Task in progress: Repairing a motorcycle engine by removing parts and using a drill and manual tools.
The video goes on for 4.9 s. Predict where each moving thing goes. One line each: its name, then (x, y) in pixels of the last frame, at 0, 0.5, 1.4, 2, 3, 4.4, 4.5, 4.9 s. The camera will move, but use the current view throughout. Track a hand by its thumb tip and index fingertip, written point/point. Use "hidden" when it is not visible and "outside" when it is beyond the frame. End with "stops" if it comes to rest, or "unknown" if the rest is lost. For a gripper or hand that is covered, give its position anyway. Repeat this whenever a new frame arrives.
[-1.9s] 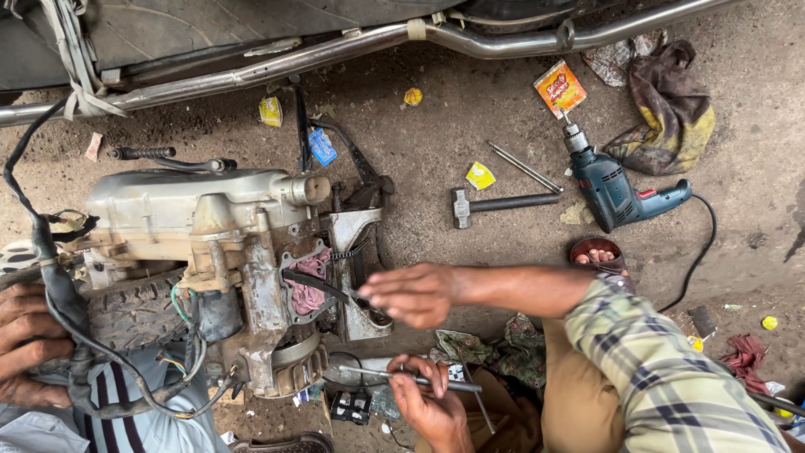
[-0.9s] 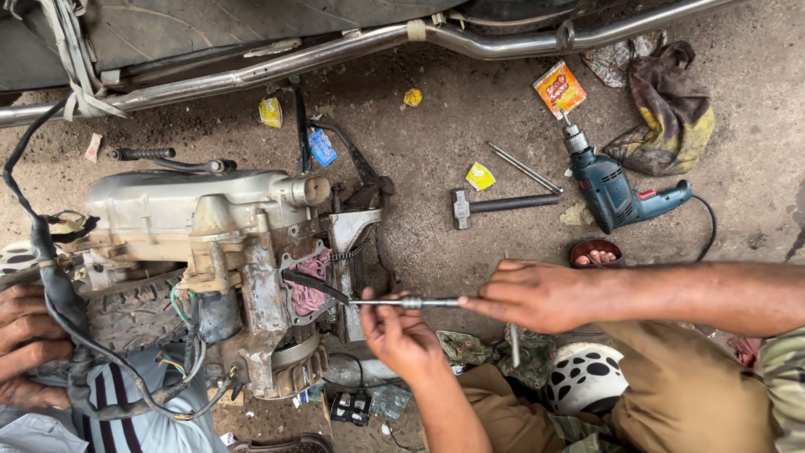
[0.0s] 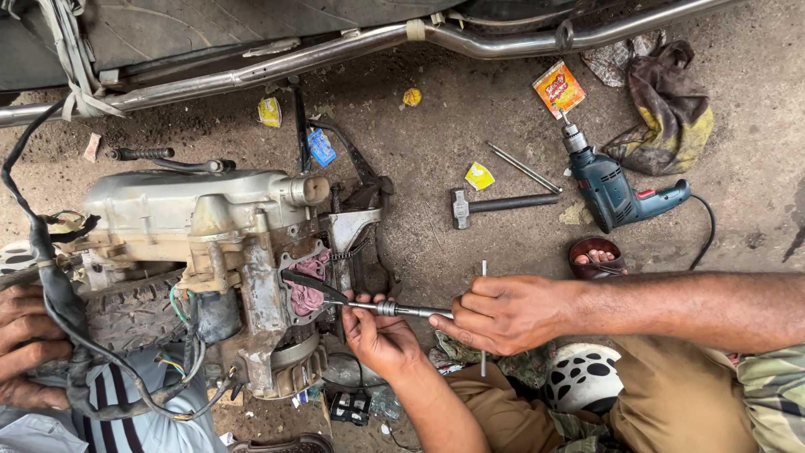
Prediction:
left hand: (358, 310)/(349, 296) (356, 309)/(347, 297) (379, 323)/(366, 303) (379, 321)/(367, 303) (375, 327)/(366, 304) (373, 322)/(364, 301) (375, 322)/(364, 302) (380, 320)/(365, 303)
right hand: (476, 334)/(433, 317) (475, 332)/(433, 318) (490, 322)/(479, 299) (490, 317)/(477, 278) (471, 349)/(448, 308) (464, 372)/(424, 347) (488, 397)/(441, 396) (461, 313)/(446, 308)

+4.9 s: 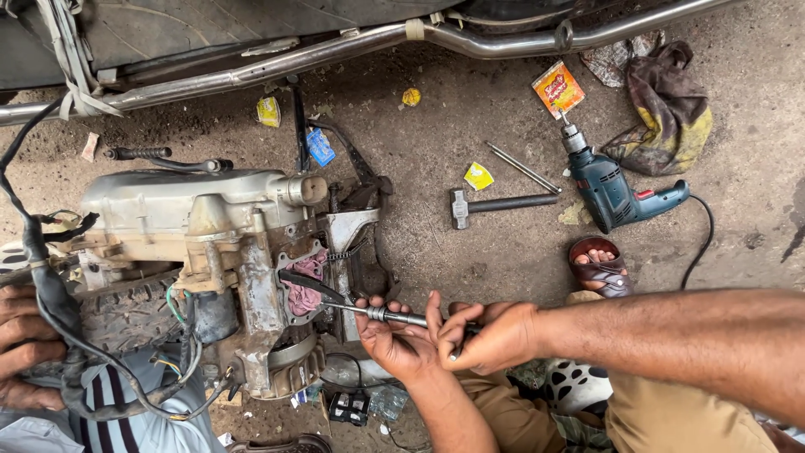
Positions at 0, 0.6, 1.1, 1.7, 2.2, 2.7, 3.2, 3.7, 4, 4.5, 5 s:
right hand: (461, 313)/(445, 308) (426, 323)/(406, 302) (455, 322)/(435, 317) (433, 329)/(412, 300) (450, 347)/(407, 318) (447, 373)/(427, 282) (442, 358)/(402, 322) (469, 369)/(420, 348) (455, 302)/(437, 289) (424, 362)/(403, 317) (456, 357)/(430, 358)

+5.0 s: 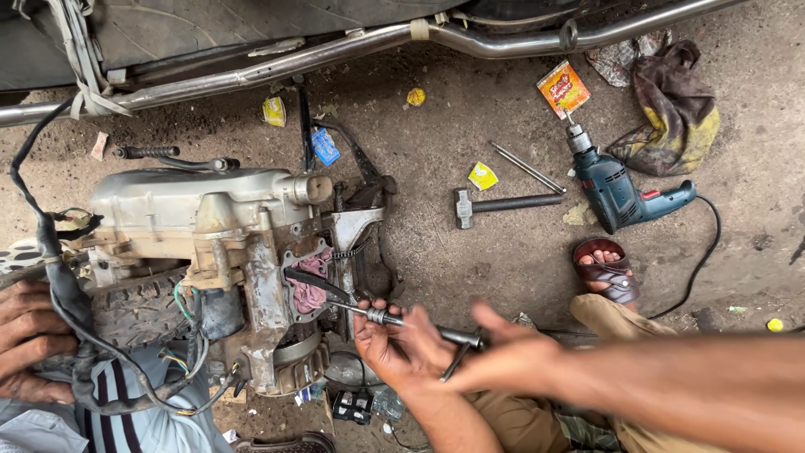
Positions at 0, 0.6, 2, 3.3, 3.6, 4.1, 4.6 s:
right hand: (459, 359)/(433, 360) (434, 366)/(412, 312) (433, 360)/(411, 302) (437, 365)/(416, 295) (487, 319)/(444, 363) (436, 354)/(413, 318) (479, 383)/(433, 378)

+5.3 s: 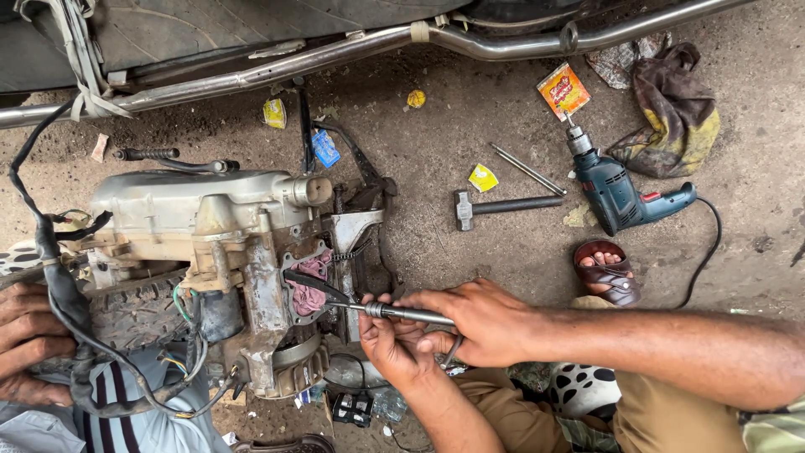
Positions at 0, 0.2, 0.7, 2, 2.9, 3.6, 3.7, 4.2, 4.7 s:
right hand: (420, 349)/(401, 299) (444, 363)/(412, 288) (447, 288)/(430, 295) (432, 369)/(408, 323) (451, 314)/(473, 317) (420, 337)/(405, 308) (421, 333)/(406, 309) (469, 309)/(426, 339) (446, 343)/(409, 308)

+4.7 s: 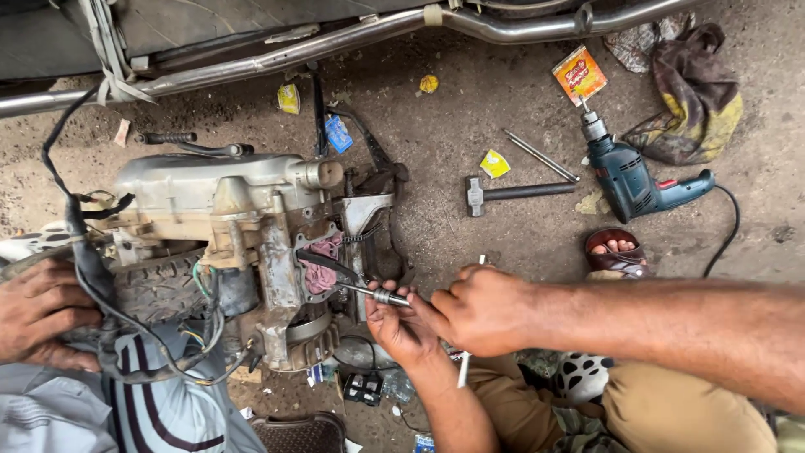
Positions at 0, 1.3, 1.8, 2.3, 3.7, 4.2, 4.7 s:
T-handle socket wrench: (407, 303) (416, 302) (412, 297) (412, 297) (389, 298) (392, 294) (397, 303)
left hand: (383, 305)/(375, 287) (385, 301)/(379, 283) (385, 302)/(376, 282) (378, 298)/(373, 282) (352, 298)/(345, 276) (358, 294)/(351, 273) (365, 299)/(364, 279)
right hand: (455, 334)/(419, 298) (462, 330)/(420, 306) (461, 325)/(416, 287) (416, 349)/(391, 262) (420, 333)/(385, 296) (448, 315)/(442, 267) (471, 363)/(440, 331)

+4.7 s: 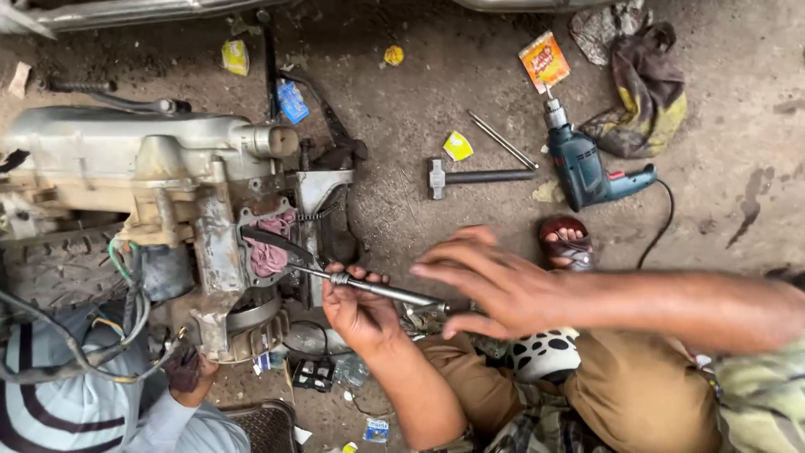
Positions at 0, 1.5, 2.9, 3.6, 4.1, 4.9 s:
T-handle socket wrench: (375, 288) (394, 298) (399, 290) (439, 236) (408, 201) (400, 198)
left hand: (340, 286)/(340, 266) (367, 310)/(362, 273) (367, 291)/(372, 250) (432, 211)/(415, 207) (428, 217)/(416, 209) (316, 310)/(313, 306)
right hand: (454, 348)/(421, 313) (456, 352)/(434, 328) (470, 324)/(461, 312) (536, 164)/(540, 156) (437, 187)/(426, 180) (402, 263)/(392, 268)

